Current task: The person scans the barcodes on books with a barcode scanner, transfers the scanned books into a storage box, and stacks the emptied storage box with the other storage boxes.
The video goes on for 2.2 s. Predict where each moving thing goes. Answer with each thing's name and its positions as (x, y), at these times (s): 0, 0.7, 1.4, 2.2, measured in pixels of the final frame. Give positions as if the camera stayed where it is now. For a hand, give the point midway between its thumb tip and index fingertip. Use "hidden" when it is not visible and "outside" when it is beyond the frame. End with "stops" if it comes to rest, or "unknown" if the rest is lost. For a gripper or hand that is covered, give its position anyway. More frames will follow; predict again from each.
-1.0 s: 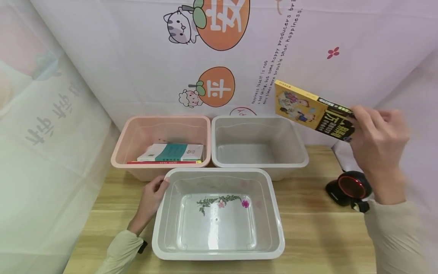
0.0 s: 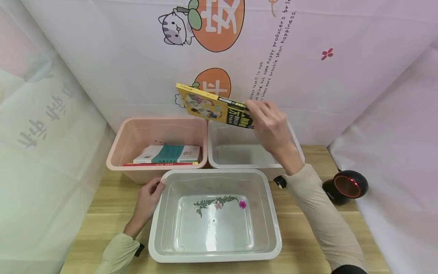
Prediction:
yellow illustrated book: (216, 107) (164, 124) (155, 154) (165, 151)
right hand: (251, 106) (198, 121) (182, 153) (194, 162)

